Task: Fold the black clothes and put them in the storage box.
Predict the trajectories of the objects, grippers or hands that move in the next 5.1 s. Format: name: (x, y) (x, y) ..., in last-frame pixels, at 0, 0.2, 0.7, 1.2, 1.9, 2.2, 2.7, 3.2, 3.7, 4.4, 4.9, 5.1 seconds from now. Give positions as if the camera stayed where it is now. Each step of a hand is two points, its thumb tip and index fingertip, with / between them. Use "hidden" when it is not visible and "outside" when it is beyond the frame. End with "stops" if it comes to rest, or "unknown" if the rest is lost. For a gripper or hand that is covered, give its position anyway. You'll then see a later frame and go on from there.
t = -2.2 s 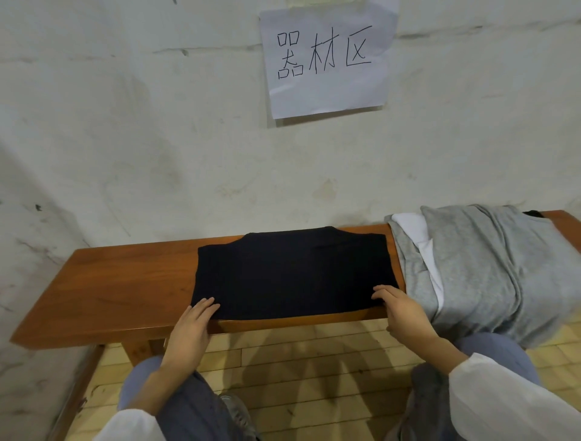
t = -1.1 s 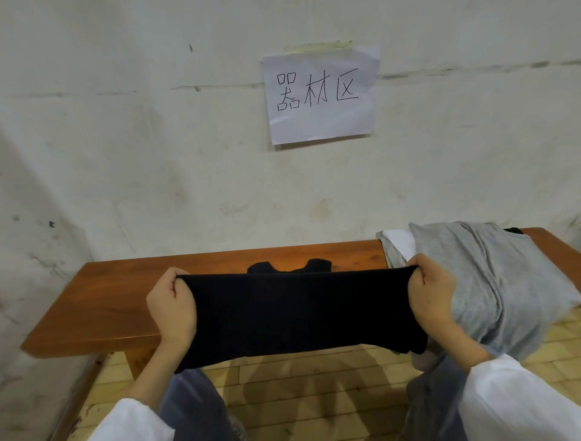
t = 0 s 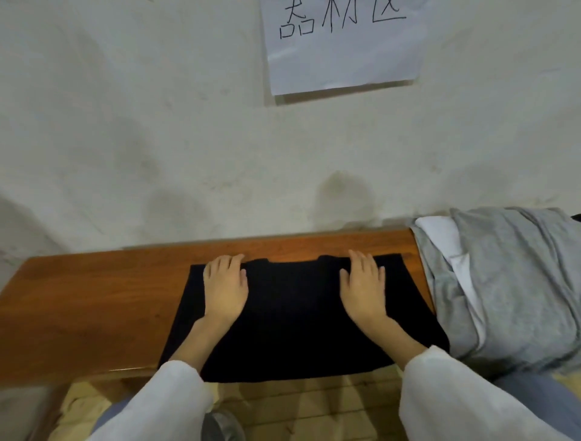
black tank top: (298, 318) (302, 317) (295, 310) (299, 303) (313, 308) (308, 310) (311, 327) (316, 369) (346, 229) (320, 300) (318, 299) (312, 290)
left hand: (243, 269)/(241, 261) (238, 269)/(231, 275) (235, 259)/(229, 249) (289, 314)/(273, 295) (307, 310)/(301, 286) (304, 336)/(291, 285) (300, 358)/(294, 307) (277, 350)/(290, 351) (271, 223)/(305, 211) (272, 280)/(273, 269) (264, 243)/(267, 244) (255, 238)/(257, 241)
right hand: (344, 267)/(351, 249) (360, 261)/(365, 266) (355, 254)/(358, 242) (301, 288)/(319, 255) (316, 311)/(326, 274) (325, 324)/(334, 276) (337, 356)/(352, 327) (357, 331)/(349, 322) (399, 223)/(375, 208) (370, 275)/(368, 264) (355, 242)/(355, 237) (345, 228)/(346, 223)

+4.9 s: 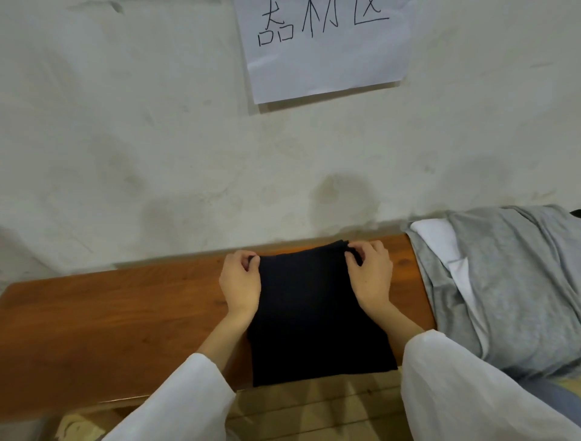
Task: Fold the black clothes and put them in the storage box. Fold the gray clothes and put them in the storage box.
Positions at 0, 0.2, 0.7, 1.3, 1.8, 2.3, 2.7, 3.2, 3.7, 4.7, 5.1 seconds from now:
black tank top: (313, 314) (306, 304) (310, 298) (311, 317) (313, 317) (416, 342) outside outside outside outside outside
left hand: (254, 256)/(257, 258) (245, 252)/(247, 255) (310, 307)/(298, 291) (308, 346)/(287, 314) (280, 336)/(257, 334) (349, 312)/(371, 299) outside outside outside outside outside
right hand: (349, 251)/(348, 246) (338, 236)/(339, 232) (320, 301)/(328, 286) (343, 346)/(353, 314) (355, 331)/(368, 327) (472, 338)/(485, 330) outside outside outside outside outside

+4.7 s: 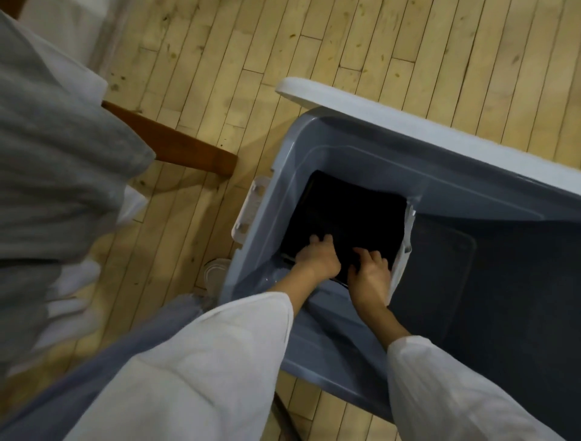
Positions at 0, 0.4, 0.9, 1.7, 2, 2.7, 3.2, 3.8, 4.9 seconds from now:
black tank top: (347, 223) (355, 232) hidden hidden hidden hidden hidden hidden hidden
gray tank top: (54, 173) (54, 173) (54, 173) outside outside outside outside outside outside
left hand: (331, 259)/(326, 238) (326, 238)/(327, 229) outside outside unknown
right hand: (358, 265)/(357, 250) (336, 237)/(334, 227) outside outside unknown

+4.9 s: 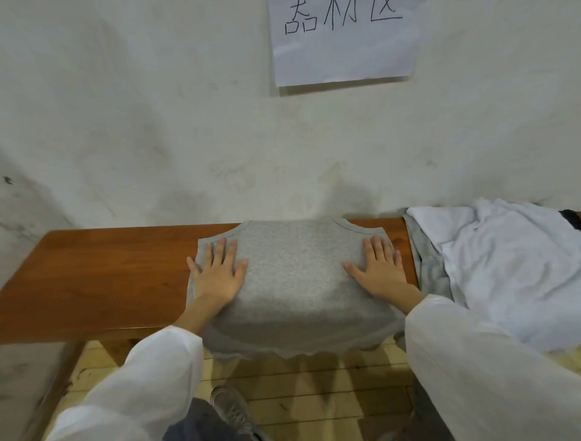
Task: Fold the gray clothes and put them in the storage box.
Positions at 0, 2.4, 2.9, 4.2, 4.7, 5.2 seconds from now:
gray tank top: (295, 286) (298, 307) (299, 295) (295, 276) stops
left hand: (243, 259)/(231, 238) (227, 364)/(228, 365) (202, 284)/(210, 267) (209, 240)/(195, 231) (211, 269)/(200, 266) (203, 307)/(196, 315)
right hand: (347, 262)/(368, 237) (375, 363)/(378, 371) (393, 265)/(385, 266) (377, 231)/(387, 219) (372, 263)/(379, 247) (396, 293)/(401, 297)

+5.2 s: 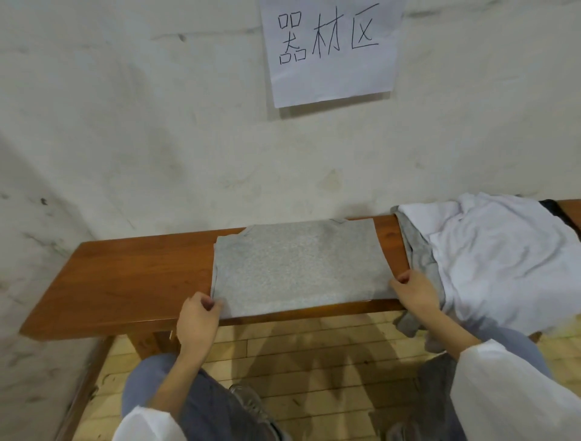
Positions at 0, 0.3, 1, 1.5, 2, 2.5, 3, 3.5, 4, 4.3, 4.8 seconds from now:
gray tank top: (300, 268) (300, 267) (299, 273) (296, 271) (307, 269) (313, 285) (311, 257) (304, 257) (304, 285) (303, 283) (280, 258)
left hand: (220, 299)/(215, 306) (214, 291)/(213, 298) (211, 339)/(216, 314) (237, 336)/(248, 298) (216, 291)/(226, 293) (208, 289)/(219, 299) (215, 221)/(224, 224) (272, 265)/(259, 248) (232, 249)/(237, 231) (233, 248)/(232, 248) (193, 228)/(191, 234)
right hand: (390, 279)/(395, 283) (391, 267)/(392, 269) (389, 315)/(382, 289) (384, 295)/(379, 292) (410, 264)/(400, 262) (439, 265)/(432, 258) (402, 210)/(394, 204) (331, 262)/(338, 244) (367, 237)/(368, 224) (365, 234)/(367, 235) (354, 192)/(354, 190)

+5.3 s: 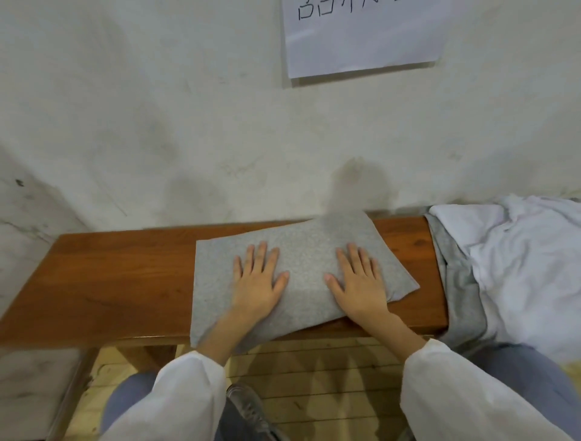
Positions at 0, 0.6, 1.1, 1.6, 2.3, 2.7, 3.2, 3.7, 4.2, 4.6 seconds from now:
gray tank top: (298, 277) (320, 291) (318, 294) (321, 297) (329, 311) (331, 315) (326, 309) (325, 297) (326, 297) (327, 322)
left hand: (285, 271)/(274, 245) (320, 281)/(318, 255) (308, 297)/(303, 265) (313, 317)/(306, 277) (315, 334)/(311, 291) (314, 325)/(312, 291) (316, 321)/(313, 286) (317, 299)/(309, 262) (316, 332)/(314, 284) (312, 328)/(305, 323)
right hand: (330, 273)/(341, 244) (394, 313)/(402, 302) (345, 278)/(348, 256) (346, 334)/(351, 277) (385, 287)/(383, 296) (364, 291)/(370, 290) (367, 288)/(374, 264) (345, 280)/(347, 251) (356, 333)/(367, 310) (364, 325)/(383, 334)

